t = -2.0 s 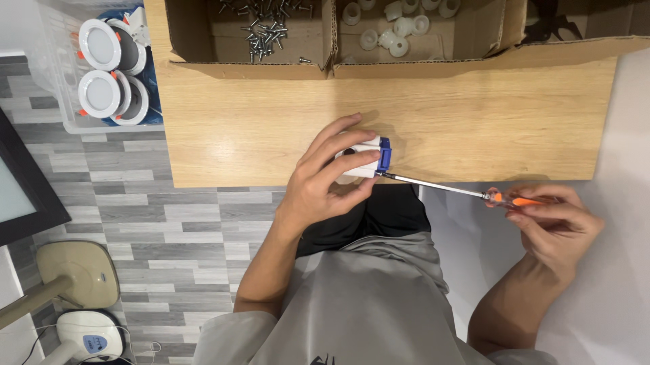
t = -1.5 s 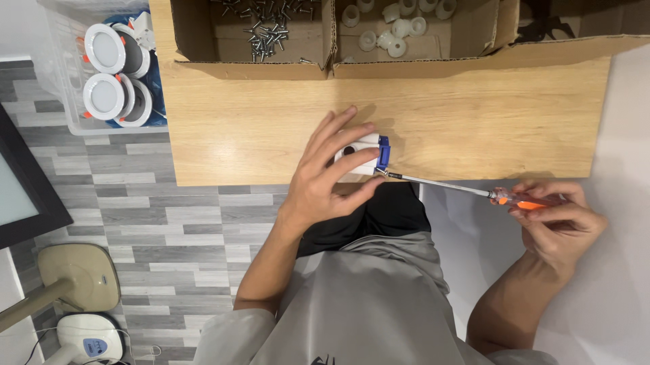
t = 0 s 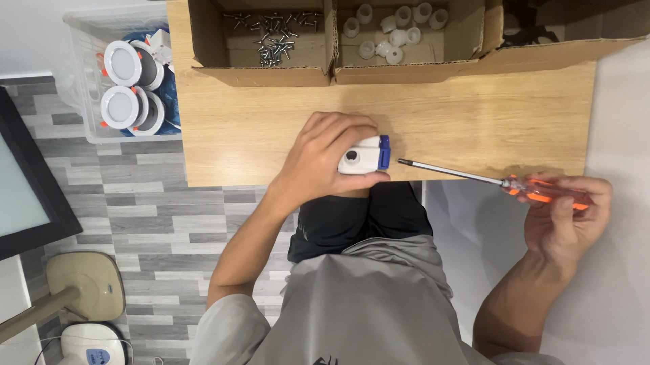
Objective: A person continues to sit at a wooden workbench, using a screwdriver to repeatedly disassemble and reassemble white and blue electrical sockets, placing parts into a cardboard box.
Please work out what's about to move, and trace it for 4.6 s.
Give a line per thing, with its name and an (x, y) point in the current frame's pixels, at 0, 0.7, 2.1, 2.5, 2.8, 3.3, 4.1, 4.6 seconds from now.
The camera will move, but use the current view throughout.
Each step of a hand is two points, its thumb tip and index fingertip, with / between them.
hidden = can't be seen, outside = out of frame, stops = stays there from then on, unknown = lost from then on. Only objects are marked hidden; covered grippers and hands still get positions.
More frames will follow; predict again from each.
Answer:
orange-handled screwdriver: (497, 181) (481, 183) (472, 189) stops
left hand: (390, 179)/(374, 135) (374, 169)/(378, 148) stops
right hand: (564, 198)/(565, 185) (544, 197)/(547, 184) (524, 185)/(504, 186) (512, 203)/(520, 193) (525, 182)/(511, 182) (512, 206)/(527, 184) (524, 185)/(509, 179) (516, 205)/(518, 176)

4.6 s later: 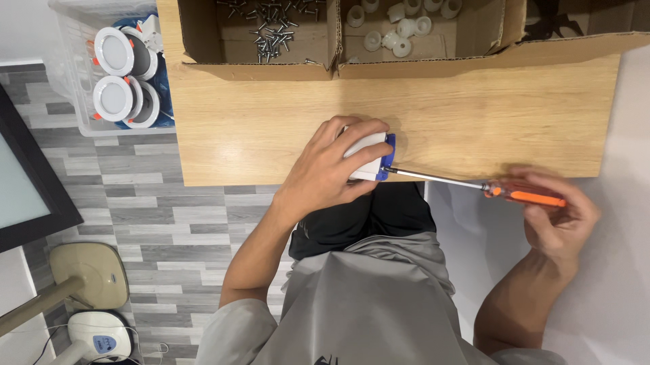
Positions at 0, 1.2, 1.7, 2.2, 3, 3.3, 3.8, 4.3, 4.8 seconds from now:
orange-handled screwdriver: (480, 187) (484, 187) (483, 188) (485, 187) (483, 187) (483, 187) (485, 187) (491, 184) (500, 178)
small silver screw: (384, 168) (385, 168) (385, 168) (386, 169) (384, 170) (384, 169) (385, 169) (393, 169) (279, 18)
left hand: (377, 169)/(388, 148) (377, 169)/(388, 147) (376, 168)/(387, 148) (388, 182)/(390, 150) (380, 170)/(388, 151) (379, 171)/(388, 151) (380, 169)/(388, 152) (393, 166)/(391, 171) (279, 26)/(276, 30)
right hand: (529, 208)/(531, 177) (527, 200)/(540, 184) (534, 189)/(524, 183) (529, 216)/(535, 186) (552, 189)/(527, 177) (521, 199)/(530, 187) (511, 204)/(532, 206) (522, 204)/(543, 208) (541, 204)/(559, 200)

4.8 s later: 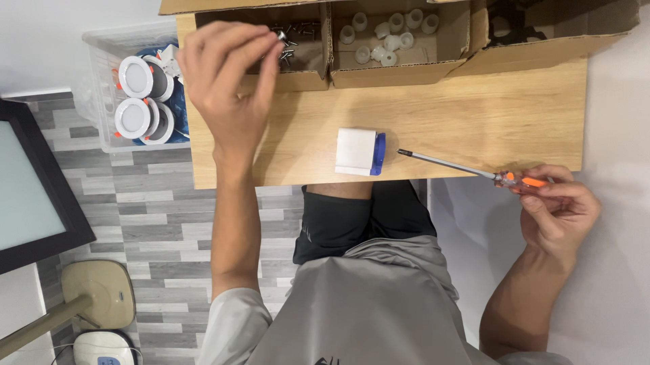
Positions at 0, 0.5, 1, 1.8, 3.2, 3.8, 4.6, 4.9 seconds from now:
orange-handled screwdriver: (487, 175) (490, 179) (491, 179) (481, 187) (469, 191) stops
left hand: (278, 37)/(275, 41) (368, 144)/(356, 118) (387, 171)/(373, 133) (382, 174)/(375, 158) (370, 173)/(385, 160) stops
right hand: (526, 198)/(543, 193) (544, 193)/(552, 182) (561, 189)/(556, 179) (546, 201)/(548, 185) (515, 204)/(520, 187) (525, 185)/(505, 184) (517, 183)/(505, 184) (512, 201)/(519, 192)

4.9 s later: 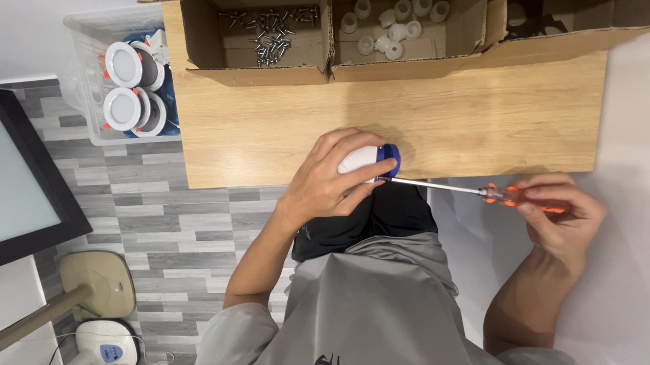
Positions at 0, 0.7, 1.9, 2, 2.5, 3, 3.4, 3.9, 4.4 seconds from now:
orange-handled screwdriver: (476, 192) (477, 190) (474, 191) (474, 189) (474, 191) (478, 189) (486, 192) (494, 193) (478, 183)
small silver screw: (379, 178) (379, 178) (380, 178) (380, 178) (382, 178) (382, 177) (385, 178) (394, 179) (277, 22)
left hand: (375, 176)/(392, 164) (377, 175)/(393, 163) (373, 174)/(394, 161) (372, 173)/(394, 161) (373, 172)/(395, 161) (374, 172)/(395, 161) (384, 171)/(394, 163) (393, 179)/(390, 176) (284, 25)/(266, 42)
right hand: (520, 203)/(529, 193) (520, 201)/(528, 188) (526, 187)/(524, 178) (523, 196)/(526, 181) (540, 177)/(518, 182) (524, 208)/(532, 199) (526, 210)/(538, 218) (535, 212)/(548, 219) (524, 203)/(537, 194)

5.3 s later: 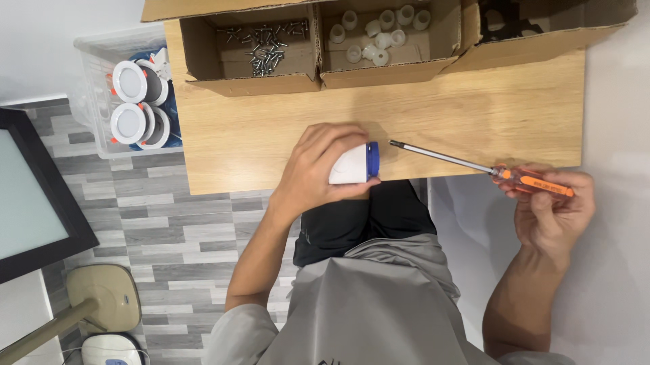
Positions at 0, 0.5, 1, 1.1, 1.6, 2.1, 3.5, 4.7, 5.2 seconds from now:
orange-handled screwdriver: (484, 168) (480, 181) (471, 186) (471, 185) (467, 186) (463, 189) stops
left hand: (381, 180)/(365, 141) (373, 179)/(365, 164) (370, 179)/(372, 164) (370, 179)/(373, 166) (368, 178)/(376, 164) (368, 177)/(378, 165) (361, 178)/(377, 167) stops
right hand: (540, 195)/(548, 180) (543, 193)/(546, 184) (532, 196)/(537, 185) (532, 196)/(537, 184) (528, 194)/(528, 181) (502, 207)/(515, 204) (498, 196)/(506, 181) (506, 183)/(501, 179) (526, 185)/(514, 171)

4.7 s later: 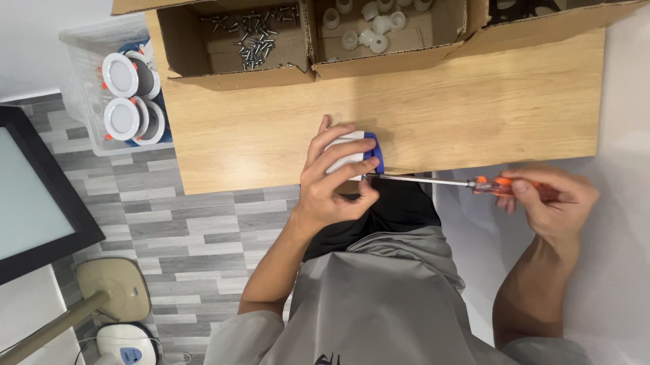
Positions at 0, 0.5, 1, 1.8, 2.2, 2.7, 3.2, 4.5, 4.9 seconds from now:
orange-handled screwdriver: (465, 184) (465, 180) (470, 180) (469, 182) (472, 182) (483, 189) (508, 150) (443, 101) (442, 101)
white and blue electrical socket: (352, 155) (352, 159) (354, 157) (351, 155) (349, 156) (350, 157) (351, 169) (368, 160) (365, 146)
left hand: (362, 175)/(376, 166) (363, 179)/(376, 170) (365, 177)/(379, 169) (362, 173)/(376, 167) (364, 174)/(370, 171) (368, 176)/(369, 183) (366, 172)/(363, 169) (391, 185)/(381, 134) (390, 176)/(391, 129)
right hand: (514, 177)/(508, 172) (534, 179)/(522, 164) (514, 196)/(531, 184) (531, 171)/(515, 166) (517, 194)/(527, 186) (525, 210)/(538, 203) (554, 174)/(572, 171) (475, 118)/(480, 108) (474, 114)/(488, 103)

